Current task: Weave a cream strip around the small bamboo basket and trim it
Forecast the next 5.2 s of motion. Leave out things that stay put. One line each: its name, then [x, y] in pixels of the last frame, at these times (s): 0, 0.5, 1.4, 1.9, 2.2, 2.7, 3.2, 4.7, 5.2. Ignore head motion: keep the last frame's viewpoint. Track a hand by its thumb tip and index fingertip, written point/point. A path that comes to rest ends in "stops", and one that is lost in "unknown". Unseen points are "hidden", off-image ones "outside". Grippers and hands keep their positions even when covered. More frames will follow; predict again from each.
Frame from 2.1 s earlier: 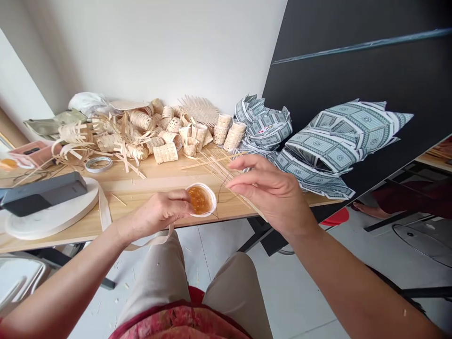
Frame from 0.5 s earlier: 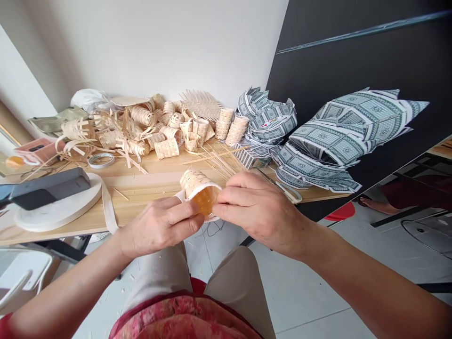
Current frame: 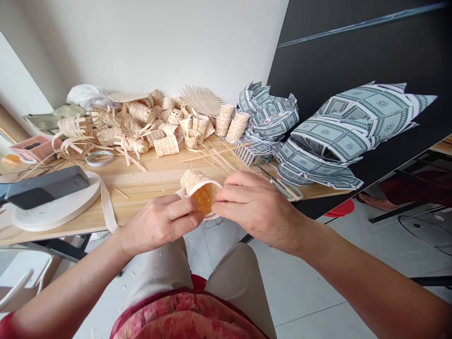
small woven bamboo basket with cream rim: [201, 193] [211, 210] [203, 203] [200, 202] [201, 200] [200, 203] [201, 201] [203, 190] [194, 179]
long cream strip: [112, 225] [110, 223] [133, 238] [133, 233] [134, 231] [132, 234] [134, 236] [120, 234] [119, 234]
needle with dark thread: hidden hidden hidden hidden hidden hidden hidden [199, 221] [254, 223]
left hand: [195, 215]/[198, 218] [206, 221]/[216, 226] [202, 201]/[206, 208] [195, 197]/[202, 205] [198, 198]/[201, 207] [198, 198]/[198, 206] [199, 201]/[199, 210] [200, 197]/[210, 196] [192, 195]/[205, 189]
right hand: [217, 202]/[219, 215] [214, 208]/[219, 221] [209, 194]/[212, 205] [204, 190]/[204, 198] [201, 196]/[202, 208] [205, 194]/[206, 203] [201, 193]/[210, 207] [205, 233]/[192, 243] [271, 225]/[262, 226]

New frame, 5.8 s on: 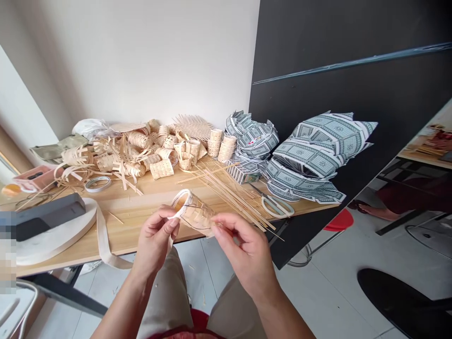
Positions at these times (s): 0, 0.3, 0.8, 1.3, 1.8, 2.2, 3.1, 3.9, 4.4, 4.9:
small woven bamboo basket with cream rim: [193, 212] [194, 207] [194, 218] [197, 224] [202, 232] [198, 229] [182, 205] [179, 206] [158, 196] [168, 198]
long cream strip: [114, 262] [116, 263] [111, 263] [115, 262] [119, 261] [117, 259] [111, 264] [109, 266] stops
needle with dark thread: [210, 226] [190, 237] [172, 252] [198, 214] [207, 214] [215, 209] [169, 235] [191, 224] [257, 231] [270, 236]
left hand: [178, 219]/[178, 221] [176, 216]/[177, 217] [171, 213]/[171, 217] [180, 225]/[182, 227] [188, 225]/[187, 231] [184, 226]/[185, 234] [171, 210]/[171, 211] [172, 213]/[175, 215] [162, 210]/[168, 208] [167, 207]/[171, 209]
right hand: [215, 227]/[210, 226] [197, 249]/[185, 259] [184, 273]/[173, 281] [203, 216]/[201, 218] [215, 210]/[216, 217] [222, 203]/[223, 202] [168, 241]/[165, 227] [201, 220]/[201, 227] [268, 225]/[267, 225] [286, 229]/[285, 230]

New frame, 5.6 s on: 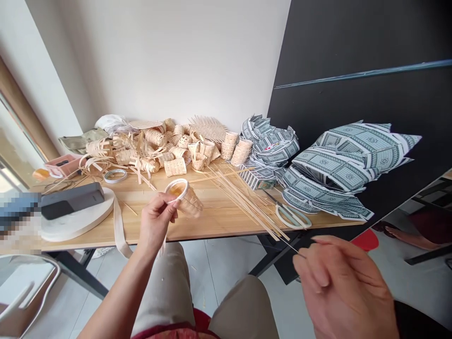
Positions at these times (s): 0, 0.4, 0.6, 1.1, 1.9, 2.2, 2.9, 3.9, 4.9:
small woven bamboo basket with cream rim: [184, 197] [205, 211] [208, 211] [207, 210] [207, 210] [202, 202] [208, 210] [214, 216] [213, 225]
long cream strip: [124, 250] [129, 249] [131, 249] [132, 249] [132, 249] [132, 250] [135, 252] [125, 252] [123, 242]
needle with dark thread: [293, 249] [216, 219] [209, 215] [211, 215] [213, 215] [215, 217] [221, 229] [251, 206] [350, 184]
left hand: [180, 201]/[180, 204] [197, 211]/[195, 210] [201, 214]/[199, 212] [202, 214]/[203, 214] [204, 217]/[206, 217] [203, 220]/[210, 219] [205, 224]/[214, 224] [211, 231]/[222, 234] [211, 220]/[208, 224]
right hand: [319, 242]/[315, 241] [227, 222]/[214, 224] [223, 220]/[211, 228] [226, 219]/[212, 228] [229, 221]/[215, 227] [227, 223]/[220, 234] [227, 228]/[223, 237] [252, 199]/[249, 209] [344, 167]/[362, 178]

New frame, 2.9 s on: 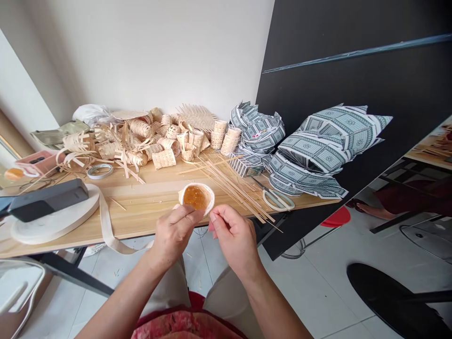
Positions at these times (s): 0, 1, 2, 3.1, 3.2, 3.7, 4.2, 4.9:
small woven bamboo basket with cream rim: [196, 199] [203, 205] [200, 213] [193, 203] [194, 203] [199, 209] [205, 223] [206, 220]
long cream strip: [121, 247] [111, 248] [105, 238] [108, 235] stops
needle with dark thread: [210, 217] [236, 192] [329, 165] [205, 210] [204, 210] hidden hidden hidden
left hand: [194, 214]/[202, 213] [200, 220]/[211, 222] [198, 209]/[196, 213] [183, 226]/[190, 230] [184, 225]/[191, 229] [192, 227]/[202, 229] [199, 230]/[205, 238] [198, 231]/[207, 236]
right hand: [215, 215]/[211, 225] [236, 184]/[235, 195] [324, 149]/[339, 158] [209, 208]/[215, 224] [207, 208]/[215, 223] [203, 214]/[211, 225] [208, 221]/[212, 236] [203, 219]/[214, 224]

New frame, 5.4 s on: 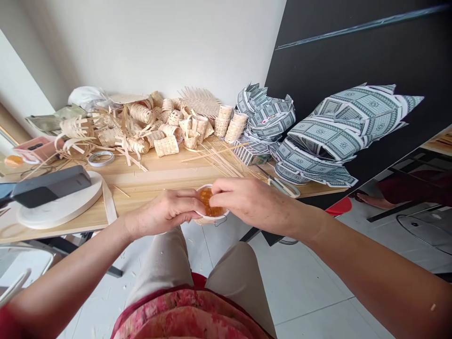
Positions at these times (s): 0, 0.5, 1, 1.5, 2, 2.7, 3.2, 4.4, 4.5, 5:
small woven bamboo basket with cream rim: [210, 204] [203, 194] [203, 195] [207, 199] [210, 210] [209, 209] [209, 202] [194, 176] [199, 179] [205, 185]
long cream strip: [112, 217] [113, 219] [114, 220] [114, 220] [112, 220] [115, 220] [115, 218] [118, 228] [120, 227] [125, 228]
needle with dark thread: hidden hidden hidden hidden hidden hidden [199, 186] [250, 211] [242, 205] [211, 188]
left hand: [200, 214]/[207, 219] [190, 216]/[198, 219] [190, 215]/[200, 217] [197, 214]/[208, 219] [205, 213]/[210, 223] [210, 206]/[207, 211] [208, 191]/[203, 192] [190, 186]/[196, 184] [190, 187]/[195, 185] [191, 194]/[197, 189]
right hand: [224, 196]/[220, 211] [216, 197]/[222, 210] [211, 199]/[220, 212] [210, 204]/[214, 214] [210, 207]/[213, 218] [210, 198]/[214, 210] [207, 189]/[205, 195] [260, 212]/[248, 214] [249, 204]/[240, 208] [218, 189]/[213, 193]

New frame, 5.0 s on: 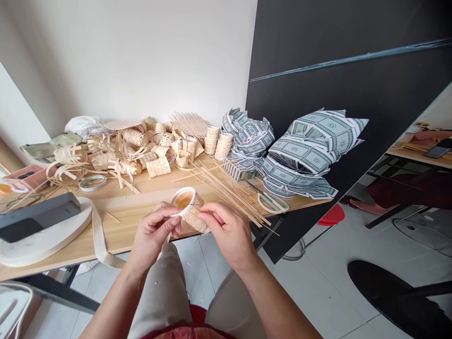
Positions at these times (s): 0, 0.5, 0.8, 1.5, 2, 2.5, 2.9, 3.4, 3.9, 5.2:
small woven bamboo basket with cream rim: [191, 209] [196, 214] [177, 195] [150, 186] [160, 193] [167, 204] [163, 197] stops
long cream strip: [109, 261] [111, 260] [110, 261] [99, 261] [99, 252] [101, 253] [106, 260] stops
needle with dark thread: [198, 211] [221, 209] [219, 230] [242, 218] [258, 210] [225, 197] [210, 199] [210, 197] [218, 197] [237, 199]
left hand: [178, 218]/[184, 213] [186, 221]/[193, 218] [175, 212]/[183, 206] [149, 196]/[155, 190] [159, 193]/[156, 192] [167, 195]/[172, 194] [179, 206]/[187, 201] [197, 215]/[202, 205] [200, 205]/[202, 209] [191, 201]/[193, 211]
right hand: [204, 212]/[200, 216] [226, 209]/[224, 215] [221, 234]/[216, 229] unknown

